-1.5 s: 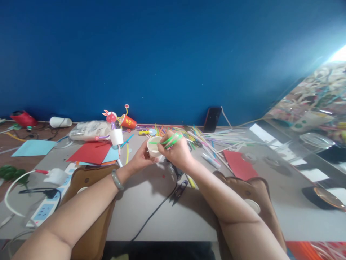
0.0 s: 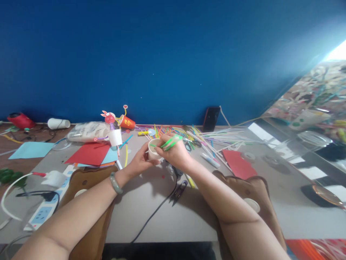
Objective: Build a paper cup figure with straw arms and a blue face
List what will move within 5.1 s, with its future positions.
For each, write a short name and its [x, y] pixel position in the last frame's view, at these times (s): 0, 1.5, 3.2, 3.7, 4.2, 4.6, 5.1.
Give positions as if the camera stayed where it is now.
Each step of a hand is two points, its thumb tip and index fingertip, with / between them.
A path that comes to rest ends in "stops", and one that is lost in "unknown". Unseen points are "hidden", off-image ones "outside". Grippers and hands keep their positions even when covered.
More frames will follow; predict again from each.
green and pink straw assembly: [170, 143] [172, 146] [160, 135] [162, 134] [161, 137] [161, 135] [152, 126]
right hand: [158, 146]/[160, 149] [156, 147]/[159, 151] [155, 145]/[153, 140] [156, 141]/[156, 143] [155, 145]/[156, 146] [152, 144]/[154, 146] [149, 149]/[152, 141]

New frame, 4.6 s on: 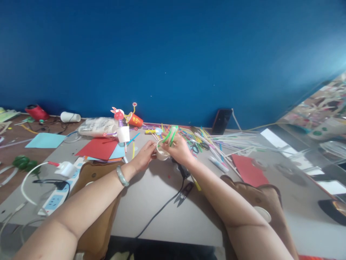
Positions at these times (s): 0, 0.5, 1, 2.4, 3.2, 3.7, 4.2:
white paper cup: [162, 150] [161, 146] [163, 145] [160, 142] [162, 145] stops
green and pink straw assembly: [170, 135] [161, 126] [163, 123] [140, 140] [141, 144] [141, 143] [141, 139]
left hand: [159, 143]/[158, 147] [156, 138]/[156, 142] [154, 137]/[149, 143] [153, 143]/[157, 142] [156, 146]/[160, 147] [153, 146]/[158, 148] [154, 146]/[157, 147]
right hand: [161, 143]/[162, 145] [157, 148]/[161, 140] [160, 145]/[163, 138] [159, 149]/[161, 135] [154, 156]/[162, 138] [153, 158]/[161, 139] [152, 158]/[159, 140]

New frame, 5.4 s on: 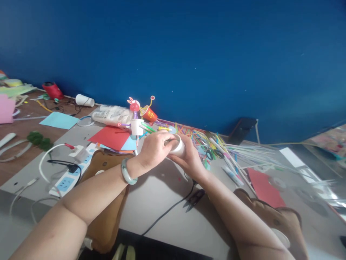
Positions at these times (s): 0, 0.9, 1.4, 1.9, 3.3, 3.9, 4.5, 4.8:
left hand: [173, 140]/[175, 141] [175, 143]/[176, 147] [177, 145]/[175, 148] [177, 144]/[175, 149] [179, 145]/[176, 151] [178, 148]/[176, 155] [176, 147]/[180, 151] [175, 146]/[184, 143]
right hand: [168, 155]/[175, 134] [170, 159]/[178, 139] [169, 159]/[174, 143] [168, 161]/[173, 143] [172, 157]/[185, 132] [172, 159]/[188, 133] [171, 157]/[185, 132] [171, 157]/[185, 132]

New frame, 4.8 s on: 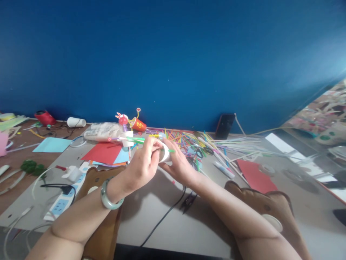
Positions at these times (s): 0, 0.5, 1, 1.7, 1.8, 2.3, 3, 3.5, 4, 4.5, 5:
white paper cup: [164, 152] [173, 138] [171, 140] [157, 146] [158, 147] [158, 150] [159, 151] [165, 158] [162, 155] [155, 143] [156, 144]
green and pink straw assembly: [136, 141] [170, 117] [169, 117] [149, 123] [151, 124] [157, 124] [166, 133] [173, 144] [169, 135] [146, 118] [152, 119]
left hand: [157, 151]/[162, 147] [157, 144]/[153, 135] [161, 138]/[156, 142] [162, 144]/[160, 135] [163, 146]/[161, 137] [162, 150]/[160, 138] [164, 155]/[162, 139] [170, 168]/[170, 147] [166, 158]/[165, 138] [155, 138]/[151, 130] [155, 138]/[152, 131]
right hand: [158, 162]/[163, 137] [166, 146]/[166, 141] [168, 146]/[166, 144] [166, 144]/[164, 143] [167, 142]/[166, 144] [169, 144]/[172, 147] [169, 148]/[169, 143] [169, 148]/[166, 147] [168, 144]/[169, 139] [157, 157]/[160, 159] [159, 162]/[163, 162]

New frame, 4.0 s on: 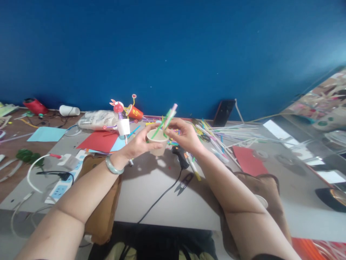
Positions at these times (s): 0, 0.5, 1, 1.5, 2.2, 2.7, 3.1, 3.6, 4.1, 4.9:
white paper cup: [157, 142] [151, 130] [151, 131] [157, 139] [159, 140] [166, 136] [168, 134] [168, 134] [158, 147] [153, 151]
green and pink straw assembly: [165, 121] [141, 104] [147, 105] [169, 128] [170, 125] [176, 118] [173, 111] [172, 110] [154, 130] [149, 132]
left hand: [162, 144]/[161, 125] [150, 125]/[146, 117] [151, 124]/[148, 117] [164, 146]/[157, 118] [164, 148]/[154, 115] [157, 130]/[155, 132] [156, 128]/[150, 134] [155, 129]/[150, 133] [154, 127]/[154, 123] [150, 123]/[149, 126]
right hand: [164, 130]/[165, 125] [152, 143]/[156, 146] [155, 149]/[160, 149] [164, 135]/[164, 129] [159, 154]/[155, 132] [165, 141]/[163, 127] [165, 138]/[167, 125] [165, 138]/[167, 125] [158, 153]/[157, 142] [151, 157]/[153, 147]

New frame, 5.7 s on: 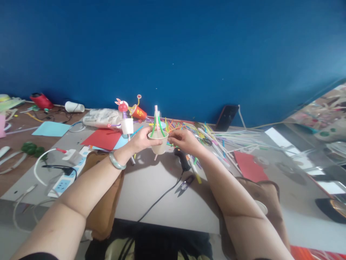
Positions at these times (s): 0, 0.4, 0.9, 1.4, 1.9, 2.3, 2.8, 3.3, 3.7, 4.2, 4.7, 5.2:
white paper cup: [158, 142] [159, 143] [163, 141] [166, 146] [170, 137] [168, 138] [170, 137] [169, 137] stops
green and pink straw assembly: [157, 123] [159, 122] [154, 126] [159, 131] [172, 118] [164, 124] [179, 112] [177, 112] [175, 112] [173, 115] stops
left hand: [163, 142]/[161, 132] [162, 141]/[162, 132] [164, 143]/[162, 133] [166, 153]/[165, 132] [160, 130]/[157, 135] [158, 136]/[153, 135] [157, 127]/[156, 127] [157, 126]/[154, 129] [158, 124]/[154, 132] [158, 125]/[154, 131] stops
right hand: [168, 139]/[167, 141] [170, 138]/[172, 140] [167, 137]/[170, 132] [163, 146]/[163, 135] [167, 138]/[171, 125] [167, 140]/[164, 129] [171, 131]/[170, 125] [169, 132]/[169, 126] [167, 134]/[167, 127] [165, 136]/[165, 129] stops

